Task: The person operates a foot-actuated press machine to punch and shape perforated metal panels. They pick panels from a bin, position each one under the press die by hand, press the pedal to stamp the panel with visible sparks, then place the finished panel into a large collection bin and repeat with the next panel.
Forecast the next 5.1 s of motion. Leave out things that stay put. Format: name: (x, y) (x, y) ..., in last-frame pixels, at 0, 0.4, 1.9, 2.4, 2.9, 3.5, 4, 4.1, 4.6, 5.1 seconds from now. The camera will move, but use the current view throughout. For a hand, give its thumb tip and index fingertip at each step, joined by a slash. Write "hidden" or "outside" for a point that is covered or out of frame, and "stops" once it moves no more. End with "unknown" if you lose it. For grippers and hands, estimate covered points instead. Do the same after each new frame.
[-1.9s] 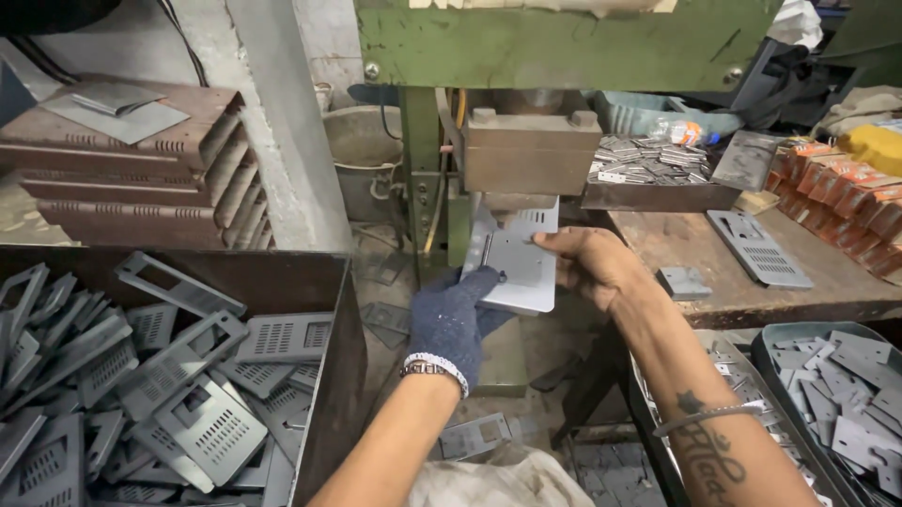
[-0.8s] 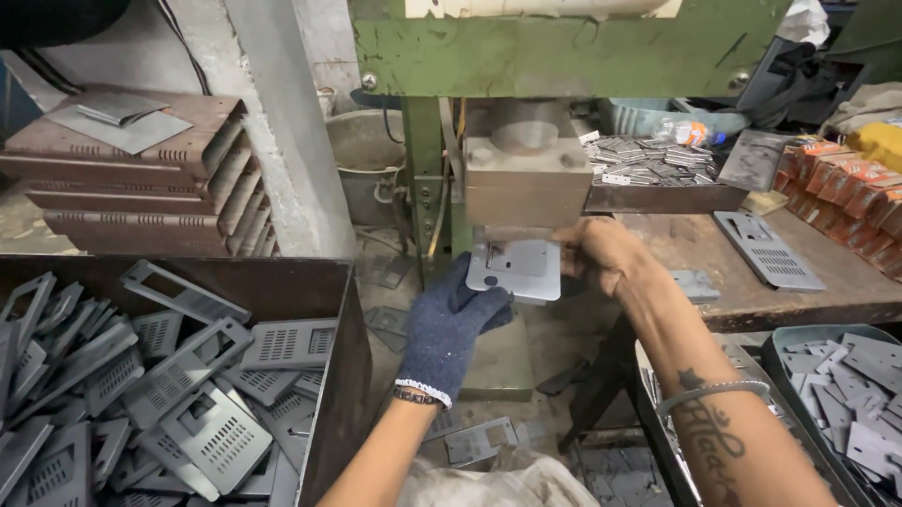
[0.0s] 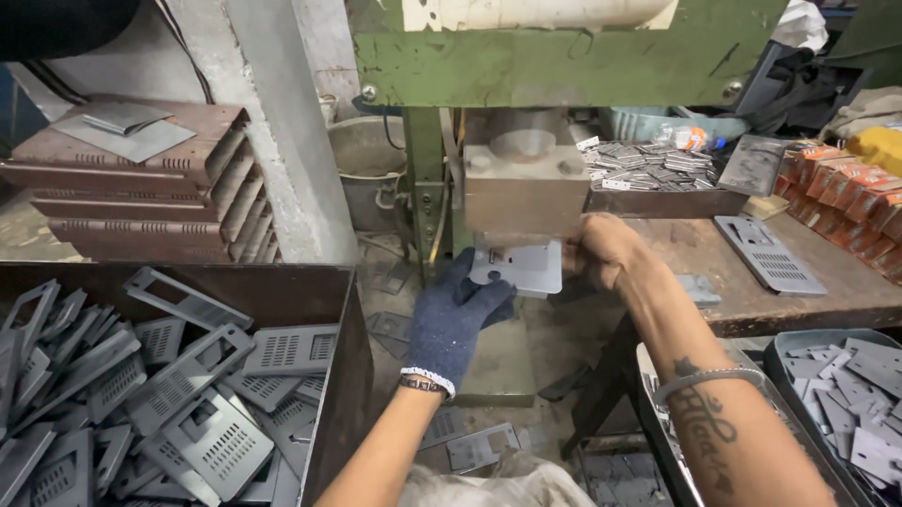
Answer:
vented grey metal panel: (216, 442) (216, 442) (213, 433) (219, 427) (149, 341) (288, 342) (391, 356) (421, 368) (489, 395) (512, 377)
small metal hinge: hidden hidden hidden hidden hidden hidden hidden hidden (670, 400) (541, 390)
left hand: (502, 289)/(488, 255) (499, 292)/(489, 264) (269, 479)/(212, 415) (270, 479)/(228, 409) (209, 342)/(196, 314) (281, 346)/(284, 335) (380, 374)/(380, 340) (397, 385)/(399, 352) (480, 422)/(482, 395) (507, 406)/(512, 395)

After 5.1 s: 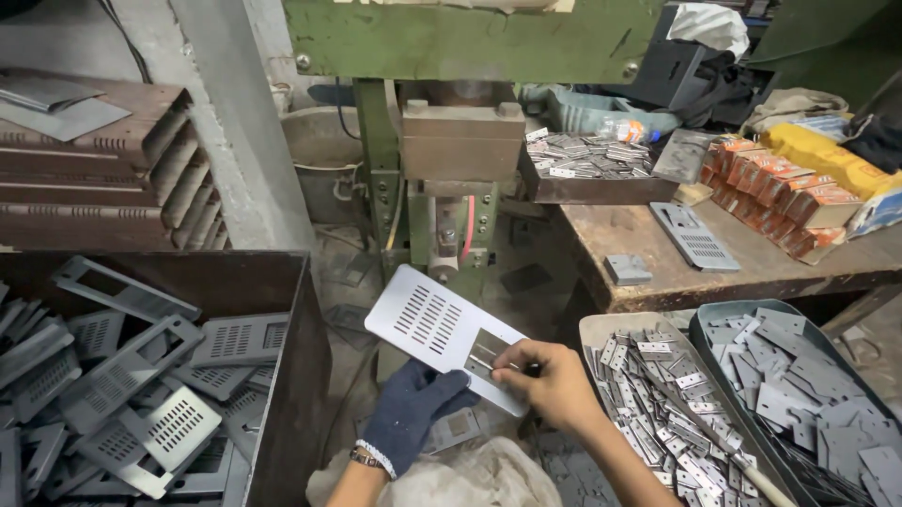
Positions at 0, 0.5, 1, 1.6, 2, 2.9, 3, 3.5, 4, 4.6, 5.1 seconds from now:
vented grey metal panel: (451, 338) (436, 319) (433, 313) (421, 302) (419, 300) (411, 278) (411, 275) (412, 253) (409, 210) (410, 211) (422, 210)
small metal hinge: (486, 358) (469, 347) (468, 345) (463, 327) (463, 324) (456, 299) (455, 296) (457, 269) (449, 220) (452, 222) (462, 219)
left hand: (454, 375)/(460, 365) (441, 359)/(444, 343) (436, 355)/(441, 336) (411, 333)/(417, 318) (412, 333)/(417, 319) (403, 308)/(406, 294) (405, 306)/(406, 290) (405, 303)/(401, 275) (403, 224)/(398, 221) (397, 228)/(396, 227) (380, 225)/(379, 223)
right hand: (497, 377)/(502, 371) (485, 362)/(488, 356) (489, 354)/(494, 345) (506, 342)/(500, 337) (507, 338)/(499, 325) (504, 311)/(492, 301) (503, 307)/(493, 298) (503, 276)/(492, 271) (494, 219)/(494, 222) (498, 223)/(499, 230) (512, 226)/(514, 231)

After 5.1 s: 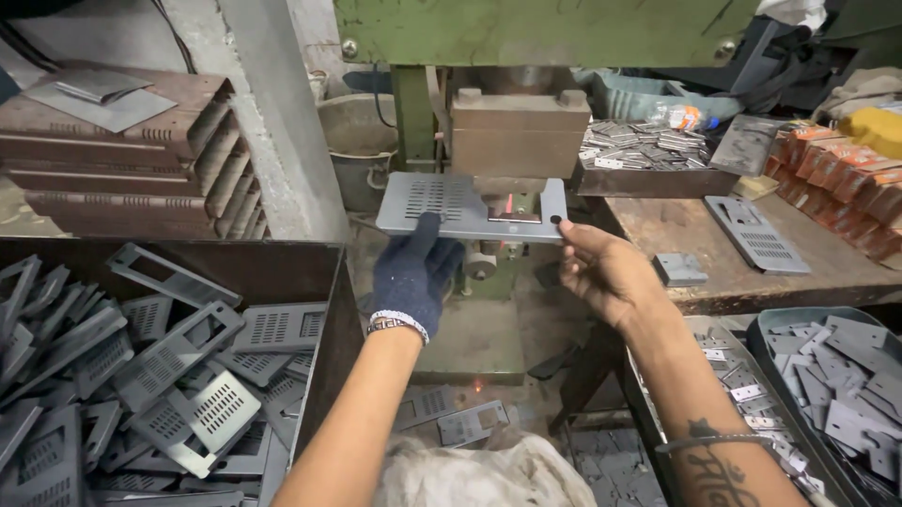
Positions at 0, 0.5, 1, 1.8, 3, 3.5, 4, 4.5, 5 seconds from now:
vented grey metal panel: (472, 207) (472, 211) (451, 203) (433, 211) hidden (531, 342) (522, 328) (530, 337) (527, 336)
small metal hinge: (514, 217) (519, 219) (489, 213) (469, 222) hidden (504, 368) (491, 354) stops
small square metal cover plate: (681, 266) (681, 266) (681, 266) (681, 266) (718, 260) (579, 325) (526, 370) stops
left hand: (429, 221)/(427, 219) (430, 221)/(432, 221) (406, 217)/(410, 217) (399, 217)/(407, 212) unknown
right hand: (568, 226)/(570, 232) (571, 226)/(570, 231) (544, 223)/(544, 228) (584, 254)/(578, 260) (700, 270)/(744, 265) (584, 355)/(605, 295) (552, 365)/(577, 315) (556, 355)/(557, 342) (553, 352)/(558, 345)

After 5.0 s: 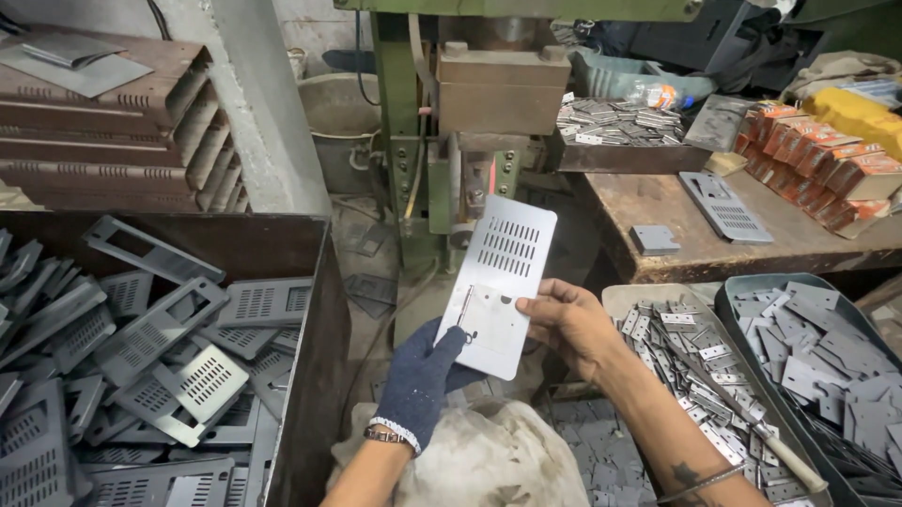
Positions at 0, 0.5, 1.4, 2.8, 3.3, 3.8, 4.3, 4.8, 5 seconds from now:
vented grey metal panel: (498, 286) (499, 284) (503, 284) (487, 194) (489, 183) (488, 193) (490, 189) (489, 190) (497, 182)
small metal hinge: (464, 310) (467, 308) (469, 308) (459, 192) (463, 188) (462, 193) (466, 190) (471, 188) (473, 187)
small square metal cover plate: (492, 318) (494, 317) (497, 316) (491, 193) (492, 188) (494, 192) (495, 185) stops
left hand: (458, 333)/(470, 322) (461, 332)/(470, 321) (463, 333)/(471, 319) (467, 212)/(475, 214) (480, 218)/(474, 200) (482, 217)/(472, 199) (483, 204)/(468, 186) (484, 209)/(460, 183) (491, 225)/(478, 192)
right hand: (522, 301)/(528, 295) (525, 302)/(528, 295) (528, 304)/(531, 297) (517, 182)/(518, 172) (520, 172)/(520, 176) (523, 176)/(524, 171) (525, 153)/(531, 158) (531, 162)/(529, 162) (528, 165)/(525, 165)

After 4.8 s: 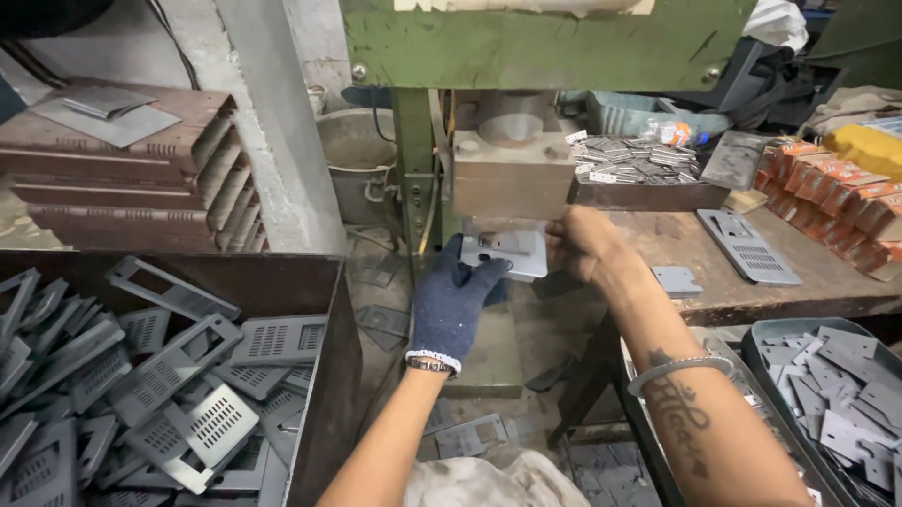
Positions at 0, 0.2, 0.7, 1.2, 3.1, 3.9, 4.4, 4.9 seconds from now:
vented grey metal panel: (505, 242) (512, 237) (547, 285) (558, 300) hidden hidden hidden hidden
vented grey metal panel: (210, 431) (210, 431) (210, 431) (210, 431) (164, 428) (322, 312) (493, 388) (516, 395)
small metal hinge: (486, 242) (488, 241) (510, 314) (514, 330) hidden hidden hidden hidden
small square metal cover plate: (512, 244) (516, 247) (541, 323) (545, 342) hidden hidden hidden hidden
small metal hinge: hidden hidden hidden hidden hidden hidden (570, 384) (543, 350)
left hand: (500, 267)/(475, 238) (507, 284)/(494, 249) (516, 377)/(489, 309) (514, 399)/(490, 329) (225, 410)/(202, 396) (263, 339)/(279, 333) (454, 363)/(450, 389) (476, 363)/(468, 394)
right hand: (546, 211)/(545, 212) (544, 218)/(540, 218) (576, 301)/(574, 284) (586, 324)/(587, 303) unknown

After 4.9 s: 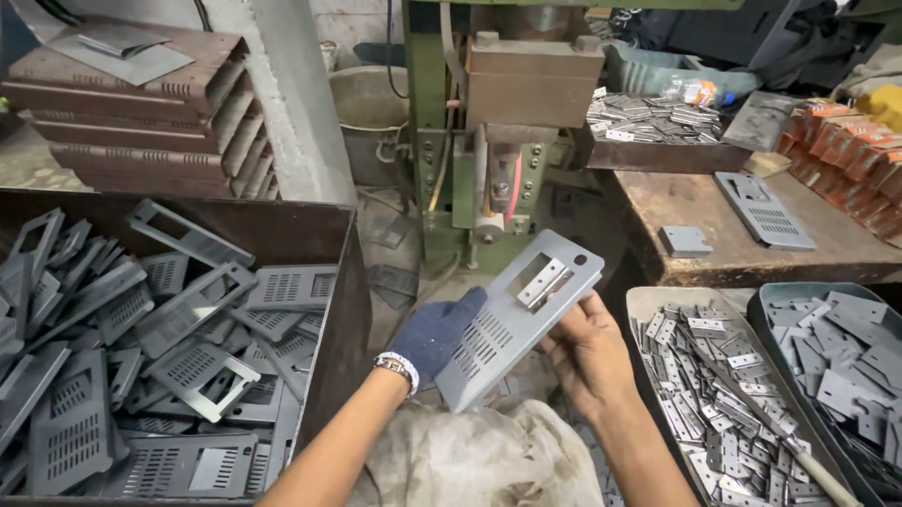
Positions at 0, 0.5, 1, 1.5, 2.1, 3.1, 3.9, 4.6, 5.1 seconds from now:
vented grey metal panel: (516, 320) (511, 304) (518, 264) (486, 260) (489, 249) (471, 210) (461, 125) stops
small metal hinge: (544, 283) (548, 293) (553, 286) (523, 289) (523, 282) (516, 257) (508, 171) stops
left hand: (479, 294)/(470, 328) (476, 273)/(464, 291) (492, 312)/(505, 296) (478, 291)/(480, 281) (473, 282)/(473, 270) (466, 266)/(470, 255) (468, 173)/(463, 166) (461, 176)/(462, 176) (408, 171)/(409, 165)
right hand: (556, 299)/(558, 284) (583, 297)/(579, 303) (567, 308)/(562, 300) (565, 316)/(565, 309) (566, 311)/(565, 305) (564, 281)/(558, 278) (555, 180)/(553, 183) (556, 181)/(552, 183) (559, 182)/(560, 186)

